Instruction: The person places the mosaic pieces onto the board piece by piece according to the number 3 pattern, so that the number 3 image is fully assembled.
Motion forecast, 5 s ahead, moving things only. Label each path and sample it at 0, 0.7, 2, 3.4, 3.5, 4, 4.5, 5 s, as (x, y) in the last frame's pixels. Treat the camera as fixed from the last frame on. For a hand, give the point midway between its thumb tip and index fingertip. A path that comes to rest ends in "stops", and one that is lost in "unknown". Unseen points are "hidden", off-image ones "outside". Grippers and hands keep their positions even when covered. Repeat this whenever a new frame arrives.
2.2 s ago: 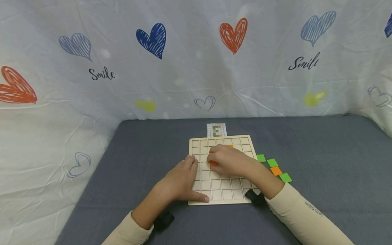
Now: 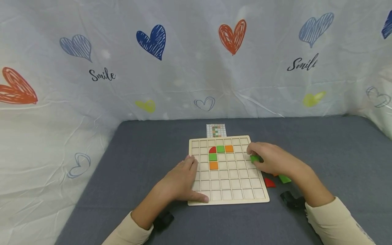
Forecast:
green square tile: (256, 159) (243, 163) (222, 164) stops
green square tile: (285, 179) (285, 179) (285, 179) (285, 179) (286, 179) (285, 183) (266, 175) (239, 175)
right hand: (250, 160) (240, 163) (221, 166) (280, 179) (282, 182) (284, 185) (263, 180) (238, 176)

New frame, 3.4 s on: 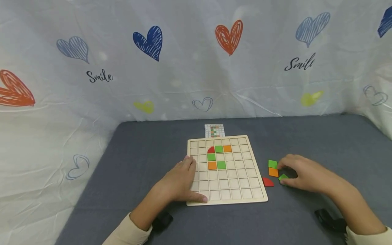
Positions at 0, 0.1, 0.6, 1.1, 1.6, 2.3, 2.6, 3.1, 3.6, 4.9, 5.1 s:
green square tile: (284, 178) (284, 179) (283, 182) (263, 175) (237, 174) (217, 175) (212, 174) stops
red quarter-circle tile: (268, 182) (268, 182) (268, 182) (268, 182) (268, 182) (268, 182) (268, 182) (268, 182) (268, 182) (274, 190) (276, 187)
right hand: (278, 178) (280, 182) (281, 184) (261, 179) (236, 176) (217, 177) (212, 179) (221, 183) (253, 181) (273, 186) (278, 191)

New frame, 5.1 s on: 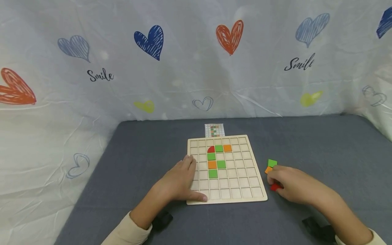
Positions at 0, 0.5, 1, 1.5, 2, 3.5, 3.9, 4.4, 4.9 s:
red quarter-circle tile: (276, 186) (274, 185) (258, 182) (256, 185) (255, 183) (214, 184) stops
orange square tile: (269, 170) (260, 163) stops
right hand: (278, 190) (274, 185) (260, 184) (256, 190) (250, 188) (213, 186) (214, 185) (235, 178) (270, 162)

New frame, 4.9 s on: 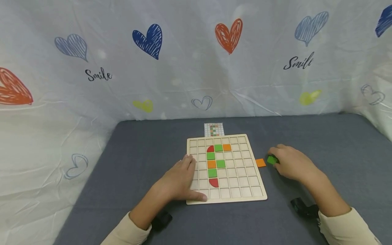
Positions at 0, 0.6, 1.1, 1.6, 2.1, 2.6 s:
green square tile: (272, 161) (265, 160) (250, 170) (231, 180) (223, 183) (224, 182)
right hand: (270, 161) (263, 162) (247, 171) (228, 182) (221, 185) (252, 163)

